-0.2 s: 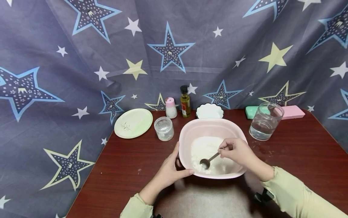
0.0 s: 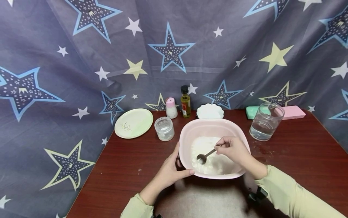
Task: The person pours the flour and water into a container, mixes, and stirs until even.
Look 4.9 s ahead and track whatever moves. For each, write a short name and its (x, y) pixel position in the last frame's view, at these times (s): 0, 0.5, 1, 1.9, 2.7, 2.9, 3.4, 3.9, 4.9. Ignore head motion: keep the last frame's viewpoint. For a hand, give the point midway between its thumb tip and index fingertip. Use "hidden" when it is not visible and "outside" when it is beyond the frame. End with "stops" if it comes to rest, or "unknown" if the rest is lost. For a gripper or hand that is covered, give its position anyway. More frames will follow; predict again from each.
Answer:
small dark brown spoon: (206, 156) (210, 145) (227, 145) (214, 156) (227, 144) (232, 149) (227, 164) (206, 159) (227, 141)
right hand: (212, 148) (215, 139) (228, 138) (219, 147) (230, 140) (235, 143) (229, 153) (213, 151) (230, 139)

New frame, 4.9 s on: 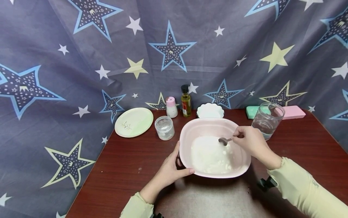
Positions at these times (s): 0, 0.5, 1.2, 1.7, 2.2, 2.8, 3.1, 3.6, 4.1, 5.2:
small dark brown spoon: (227, 140) (234, 155) (213, 163) (203, 150) (220, 144) (230, 156) (222, 162) (202, 156) (211, 145) (232, 157)
right hand: (230, 138) (236, 148) (218, 153) (210, 147) (225, 142) (231, 148) (225, 153) (211, 152) (218, 142) (235, 148)

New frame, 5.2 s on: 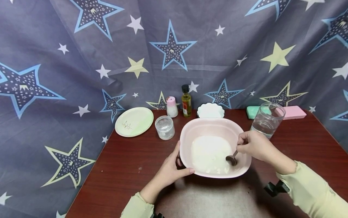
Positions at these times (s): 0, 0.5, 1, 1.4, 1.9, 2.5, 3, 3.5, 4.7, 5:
small dark brown spoon: (233, 157) (218, 163) (202, 154) (212, 143) (228, 142) (234, 156) (219, 162) (214, 151) (233, 153) (229, 162)
right hand: (236, 148) (224, 154) (212, 152) (220, 142) (232, 140) (238, 149) (227, 154) (222, 149) (236, 150) (234, 156)

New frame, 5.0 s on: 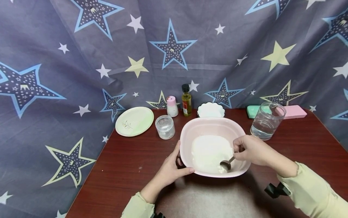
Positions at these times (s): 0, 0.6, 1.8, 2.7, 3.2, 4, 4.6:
small dark brown spoon: (229, 162) (208, 162) (229, 146) (233, 154) (220, 163) (208, 144) (224, 141)
right hand: (234, 155) (218, 156) (235, 144) (238, 150) (228, 156) (217, 145) (231, 141)

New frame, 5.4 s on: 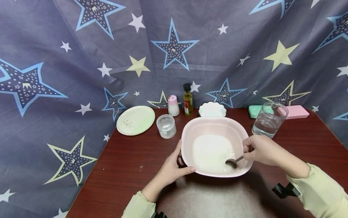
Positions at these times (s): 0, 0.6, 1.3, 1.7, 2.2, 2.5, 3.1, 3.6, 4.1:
small dark brown spoon: (235, 161) (210, 159) (209, 144) (215, 139) (224, 139) (232, 144) (222, 163) (206, 155) (213, 141)
right hand: (243, 155) (222, 155) (219, 145) (222, 141) (230, 141) (239, 144) (232, 155) (218, 152) (222, 142)

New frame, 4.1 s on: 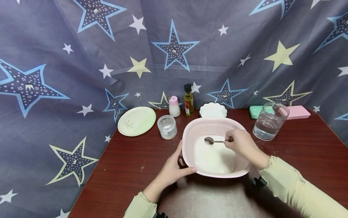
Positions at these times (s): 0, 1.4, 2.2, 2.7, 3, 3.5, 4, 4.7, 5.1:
small dark brown spoon: (214, 142) (216, 164) (208, 142) (224, 141) (232, 145) (229, 159) (213, 160) (219, 142) (231, 146)
right hand: (223, 143) (227, 158) (218, 145) (232, 143) (240, 146) (240, 154) (223, 153) (226, 144) (238, 145)

